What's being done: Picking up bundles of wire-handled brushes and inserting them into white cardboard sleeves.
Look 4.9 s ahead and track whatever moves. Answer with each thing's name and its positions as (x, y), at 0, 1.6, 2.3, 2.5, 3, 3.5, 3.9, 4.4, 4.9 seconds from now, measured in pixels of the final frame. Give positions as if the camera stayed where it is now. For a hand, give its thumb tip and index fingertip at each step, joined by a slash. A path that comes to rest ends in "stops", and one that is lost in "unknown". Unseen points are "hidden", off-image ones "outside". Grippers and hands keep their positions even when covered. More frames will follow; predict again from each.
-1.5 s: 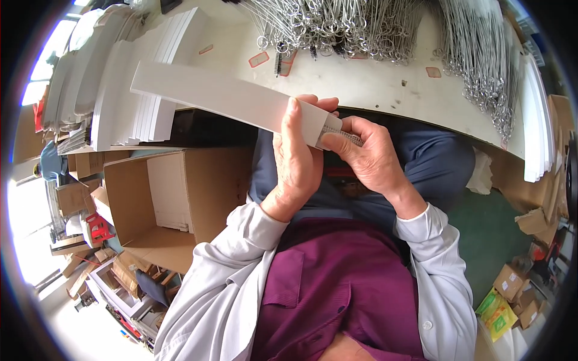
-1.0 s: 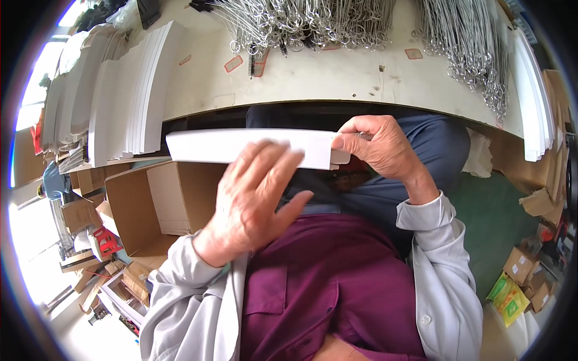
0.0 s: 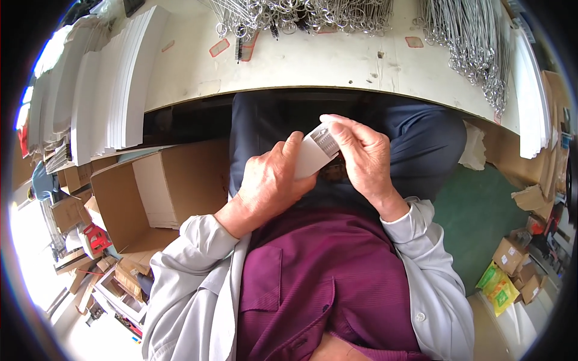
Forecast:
left hand: (309, 173)/(300, 140) (321, 171)/(318, 130) (320, 170)/(316, 135) (319, 170)/(317, 138) (319, 169)/(310, 138) (320, 166)/(304, 141) (317, 168)/(301, 143) (318, 172)/(305, 144) (319, 171)/(307, 146)
right hand: (335, 125)/(326, 118) (329, 147)/(325, 134) (327, 146)/(320, 142) (325, 154)/(319, 141) (313, 162)/(312, 139) (314, 153)/(311, 139) (310, 158)/(310, 140) (311, 156)/(307, 144) (318, 149)/(321, 155)

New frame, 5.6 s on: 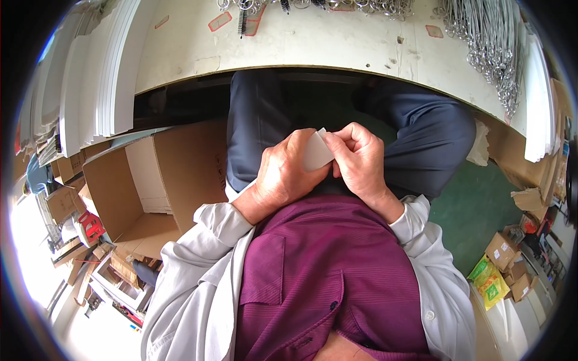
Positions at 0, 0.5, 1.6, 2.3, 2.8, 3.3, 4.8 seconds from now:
long white cardboard sleeve box: (316, 153) (308, 148) (273, 165) (83, 79) (77, 76) hidden hidden
left hand: (325, 161)/(312, 131) (320, 156)/(306, 127) (289, 165)/(281, 144) (87, 84)/(82, 77) (84, 74)/(75, 67) (178, 45)/(171, 29) (209, 27)/(207, 21)
right hand: (326, 135)/(330, 144) (315, 149)/(314, 123) (324, 123)/(318, 97) (355, 47)/(353, 44) (358, 53)/(357, 49) (418, 69)/(419, 64) (530, 151)/(543, 154)

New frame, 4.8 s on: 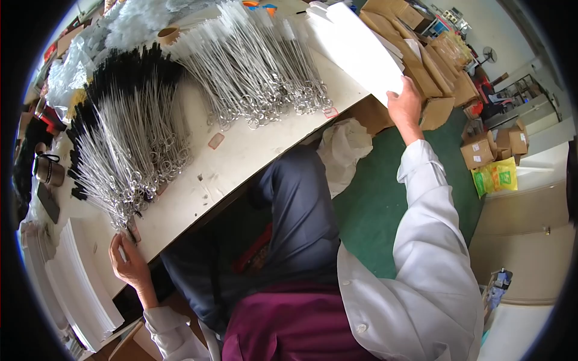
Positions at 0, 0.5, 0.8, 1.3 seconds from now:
flat white cardboard sleeve: (364, 51) (175, 213) (153, 265) (156, 268)
left hand: (123, 240)/(119, 236) (213, 249)/(191, 218) (215, 233)/(194, 197) (203, 237)/(185, 208)
right hand: (387, 90)/(398, 76) (273, 189)/(246, 161) (241, 214)/(211, 200) (225, 221)/(219, 194)

